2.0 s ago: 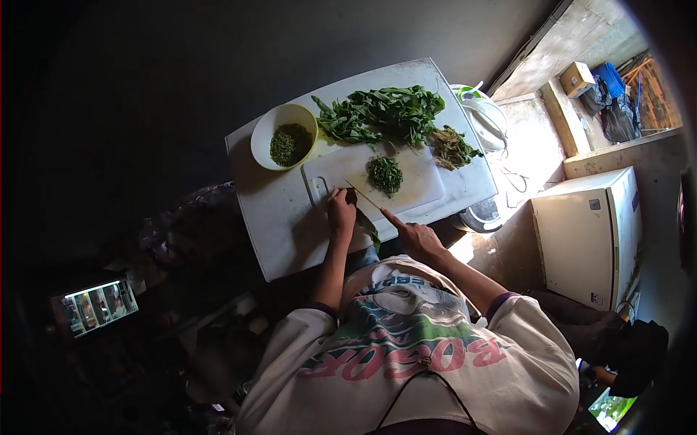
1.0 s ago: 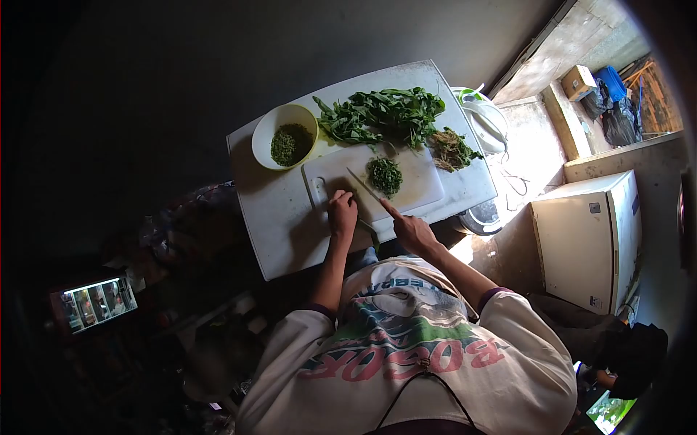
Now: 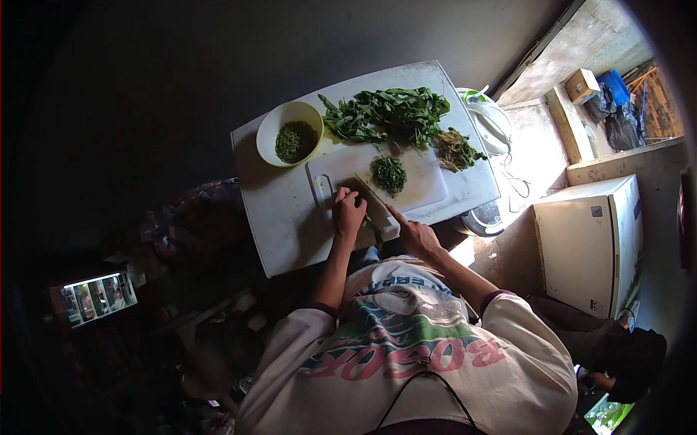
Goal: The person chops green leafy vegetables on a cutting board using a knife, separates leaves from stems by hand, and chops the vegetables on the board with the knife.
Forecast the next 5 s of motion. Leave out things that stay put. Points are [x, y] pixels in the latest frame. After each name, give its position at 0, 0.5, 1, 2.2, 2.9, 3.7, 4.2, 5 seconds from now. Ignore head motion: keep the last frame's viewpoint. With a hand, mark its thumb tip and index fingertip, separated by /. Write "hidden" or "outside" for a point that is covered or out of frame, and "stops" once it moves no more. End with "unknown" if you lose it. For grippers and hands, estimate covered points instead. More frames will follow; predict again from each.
kitchen knife with wooden handle: [381, 202] [378, 206] [365, 195] [362, 190] [377, 200] [376, 201] [379, 205] [376, 199]
right hand: [404, 233]/[390, 204] [404, 242]/[388, 210] [390, 224]/[376, 196] [385, 218]/[373, 192] [406, 234]/[388, 203] [400, 229]/[386, 201] [407, 238]/[389, 207] [403, 227]/[388, 202]

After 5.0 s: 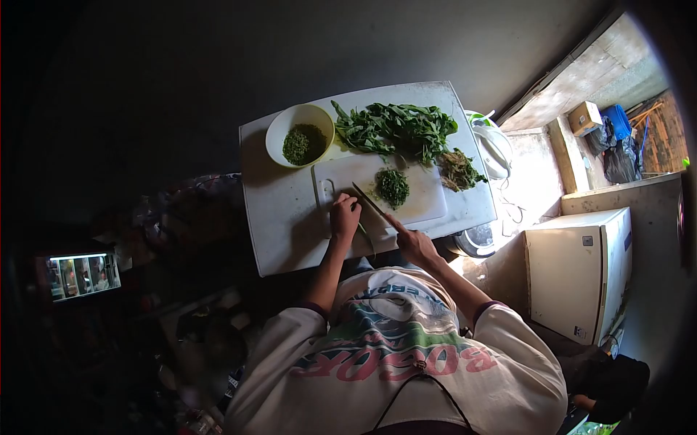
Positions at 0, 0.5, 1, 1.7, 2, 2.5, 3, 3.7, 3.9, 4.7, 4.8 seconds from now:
right hand: [402, 239]/[390, 213] [404, 246]/[389, 217] [390, 235]/[379, 209] [404, 243]/[390, 215] [391, 237]/[379, 211] [402, 236]/[391, 210] [403, 245]/[390, 217] [400, 236]/[390, 210] [404, 234]/[395, 206] [389, 233]/[377, 208] [390, 234]/[381, 209]

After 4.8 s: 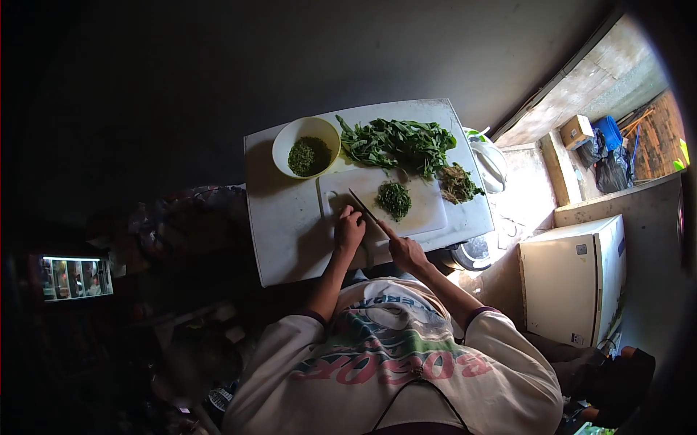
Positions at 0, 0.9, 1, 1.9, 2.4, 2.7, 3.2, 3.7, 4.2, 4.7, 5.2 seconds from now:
kitchen knife with wooden handle: [374, 217] [389, 221] [381, 216] [405, 222] [384, 220] [397, 222] [398, 224] [385, 223] [400, 221] [392, 226] [400, 223]
long green leafy stalk: [360, 244] [364, 216] [364, 217] [371, 224] [371, 227] [371, 223] [371, 226] [371, 225] [370, 226] [369, 226] [363, 264]
left hand: [362, 219]/[360, 213] [364, 217]/[361, 213] [366, 217]/[362, 215] [372, 224]/[367, 221] [374, 227]/[371, 224] stops
right hand: [393, 244]/[385, 220] [415, 242]/[399, 222] [410, 237]/[395, 217] [437, 232]/[415, 219] [414, 229]/[397, 218] [426, 229]/[409, 219] [429, 235]/[408, 222] [414, 232]/[396, 220] [428, 233]/[409, 218] [418, 236]/[400, 224] [429, 243]/[409, 222]

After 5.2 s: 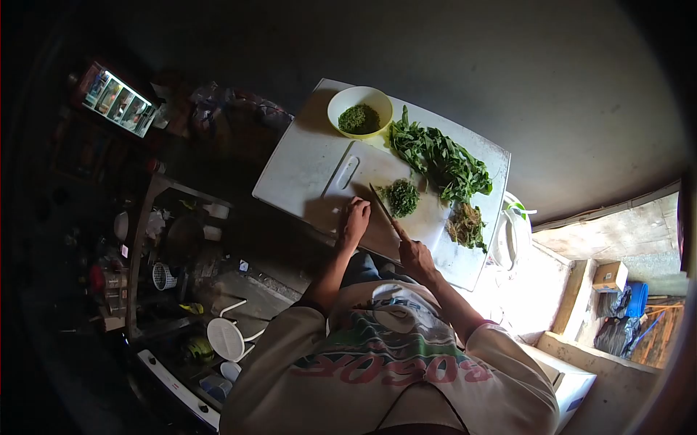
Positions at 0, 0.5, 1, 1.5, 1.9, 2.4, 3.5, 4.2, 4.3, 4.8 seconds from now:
kitchen knife with wooden handle: [390, 216] [388, 218] [375, 200] [386, 213] [380, 215] [376, 205] [376, 205] [378, 216] [378, 213] [378, 209]
long green leafy stalk: [339, 231] [335, 217] [336, 213] [366, 196] stops
left hand: [368, 208]/[367, 205] [366, 202]/[368, 196] [360, 204]/[365, 198] [367, 196]/[368, 193] stops
right hand: [404, 252]/[398, 221] [400, 255]/[394, 222] [386, 231]/[384, 205] [391, 246]/[393, 217] [384, 251]/[385, 220] [379, 237]/[382, 209] [377, 235]/[381, 209] [380, 250]/[383, 220] [378, 248]/[382, 219] [380, 242]/[385, 215]

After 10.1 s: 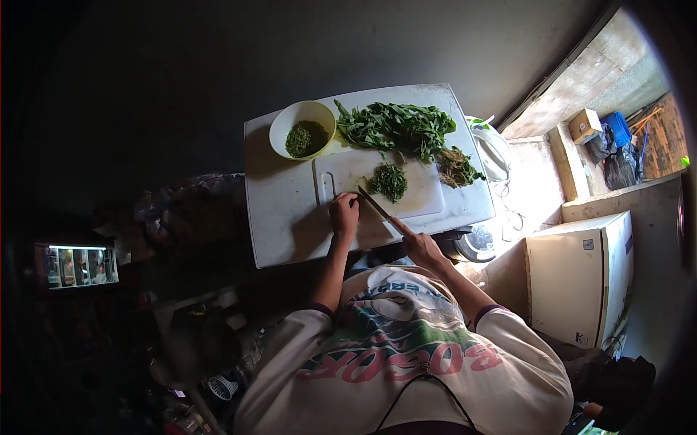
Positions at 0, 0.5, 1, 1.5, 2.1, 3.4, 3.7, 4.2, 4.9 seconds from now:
kitchen knife with wooden handle: [387, 215] [384, 214] [372, 203] [383, 209] [365, 199] [369, 203] [388, 214] [382, 215] [387, 212]
right hand: [407, 242]/[395, 216] [407, 242]/[392, 215] [396, 229]/[380, 203] [404, 238]/[392, 211] [389, 225]/[374, 200] [389, 228]/[378, 204] [409, 240]/[397, 214] stops

